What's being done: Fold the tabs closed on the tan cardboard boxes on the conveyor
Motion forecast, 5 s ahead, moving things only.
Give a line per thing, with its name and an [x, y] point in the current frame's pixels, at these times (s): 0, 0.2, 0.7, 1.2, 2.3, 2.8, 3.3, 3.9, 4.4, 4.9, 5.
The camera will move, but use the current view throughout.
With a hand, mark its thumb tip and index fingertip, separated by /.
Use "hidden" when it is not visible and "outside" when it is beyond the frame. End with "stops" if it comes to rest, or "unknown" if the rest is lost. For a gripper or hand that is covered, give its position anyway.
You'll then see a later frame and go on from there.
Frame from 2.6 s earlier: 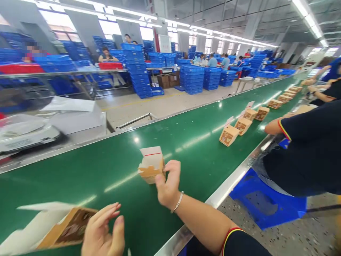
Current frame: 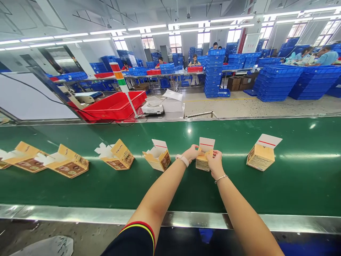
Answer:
tan cardboard box: [204, 158] [310, 158] stops
tan cardboard box: [158, 158] [158, 158] [170, 155] [180, 157] [245, 158] stops
tan cardboard box: [117, 156] [117, 156] [117, 156] [117, 156] [117, 156] [117, 156] [117, 156] [184, 156] [186, 154] [191, 153] [194, 154]
left hand: [205, 154]/[200, 147] [198, 148]/[193, 144] [162, 154]/[161, 147] [180, 153]/[173, 146] [179, 182]/[180, 198] [182, 177]/[182, 188] [184, 179]/[185, 188] [164, 160]/[166, 159] [184, 158]/[184, 153] [187, 150]/[188, 156] [191, 151]/[191, 157]
right hand: [206, 154]/[212, 152] [211, 155]/[220, 153] [171, 164]/[171, 157] [184, 153]/[189, 149] [163, 217]/[178, 192] [172, 191]/[179, 191] [177, 188]/[179, 188] [181, 175]/[187, 162] [187, 161]/[190, 149] [193, 156]/[191, 150] [195, 155]/[193, 154]

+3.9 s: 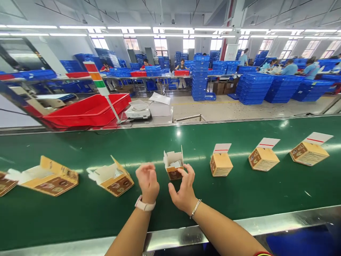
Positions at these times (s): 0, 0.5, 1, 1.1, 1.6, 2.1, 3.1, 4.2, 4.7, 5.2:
tan cardboard box: [174, 166] [176, 163] [182, 162] [186, 162] [197, 160] [319, 156] stops
tan cardboard box: [115, 180] [115, 180] [115, 180] [115, 180] [115, 180] [115, 180] [183, 176] [301, 172] stops
left hand: [153, 171]/[155, 169] [174, 165]/[174, 160] [177, 157]/[179, 163] [181, 157]/[182, 163] [195, 157]/[191, 154] [147, 158]/[144, 153] [180, 169]/[178, 162] [165, 198]/[164, 208] [163, 199]/[160, 207] [160, 200]/[165, 209]
right hand: [172, 184]/[178, 170] [178, 168]/[181, 155] [184, 162]/[182, 156] [186, 161]/[184, 159] [196, 157]/[200, 151] [177, 178]/[181, 167] unknown

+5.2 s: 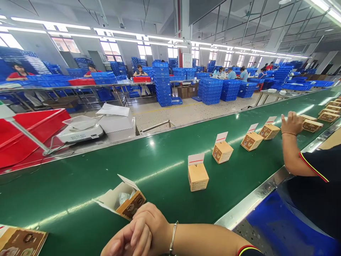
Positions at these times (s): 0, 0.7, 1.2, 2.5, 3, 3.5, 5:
tan cardboard box: [124, 200] [124, 200] [124, 200] [160, 167] [170, 164] [177, 162] [225, 147]
tan cardboard box: [19, 242] [19, 242] [19, 242] [19, 242] [19, 242] [19, 242] [163, 181]
left hand: [118, 245]/[129, 253] [120, 227]/[130, 229] [110, 212]/[120, 208] [158, 163]/[152, 162] [170, 157]/[168, 157] [179, 152]/[176, 153] [167, 171]/[162, 167]
right hand: outside/[130, 227] [118, 254]/[137, 233] [130, 224]/[147, 197] [162, 162]/[165, 158] [172, 158]/[172, 154] [179, 155]/[181, 152] [169, 165]/[174, 159]

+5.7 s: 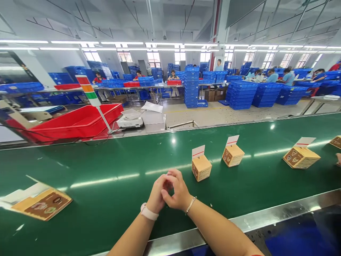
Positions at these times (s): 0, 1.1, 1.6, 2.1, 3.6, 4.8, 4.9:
tan cardboard box: [40, 203] [40, 203] [40, 203] [40, 203] [40, 203] [158, 176] [161, 176]
left hand: [171, 173]/[170, 176] [173, 176]/[172, 176] [174, 178]/[175, 179] [174, 178]/[174, 181] [173, 178]/[173, 182] [147, 173]/[143, 169] [152, 174]/[151, 168]

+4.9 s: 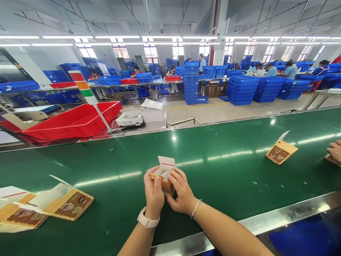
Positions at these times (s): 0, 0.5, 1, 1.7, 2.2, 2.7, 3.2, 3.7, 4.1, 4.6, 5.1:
tan cardboard box: [165, 178] [178, 175] [188, 180] [292, 164] stops
tan cardboard box: [65, 203] [65, 203] [65, 203] [65, 203] [65, 203] [65, 203] [65, 203] [65, 203] [159, 179] [175, 175] [189, 175]
left hand: [155, 176]/[153, 169] [171, 173]/[164, 167] [186, 174]/[184, 166] [170, 177]/[166, 178] [177, 190]/[175, 187] unknown
right hand: [167, 194]/[166, 177] [177, 174]/[180, 177] [183, 174]/[188, 166] [197, 173]/[205, 166] [162, 216]/[159, 199] [161, 221]/[161, 205] [159, 224]/[158, 208] [159, 226]/[161, 209] [158, 208]/[162, 183] [173, 177]/[175, 182] [187, 168]/[192, 162]

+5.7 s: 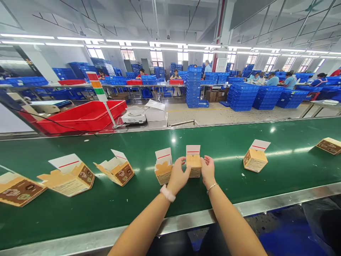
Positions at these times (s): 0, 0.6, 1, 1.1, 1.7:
tan cardboard box: [193, 164] [206, 163] stops
tan cardboard box: [164, 169] [177, 166] [182, 167] [183, 167] [192, 165]
left hand: [190, 167]/[186, 161] [173, 167]/[177, 163] [179, 162]/[175, 158] [182, 164]/[179, 160] [172, 166]/[169, 162]
right hand: [200, 159]/[203, 158] [176, 170]/[176, 161] [183, 162]/[187, 162] [184, 163]/[189, 161] [199, 161]/[204, 157]

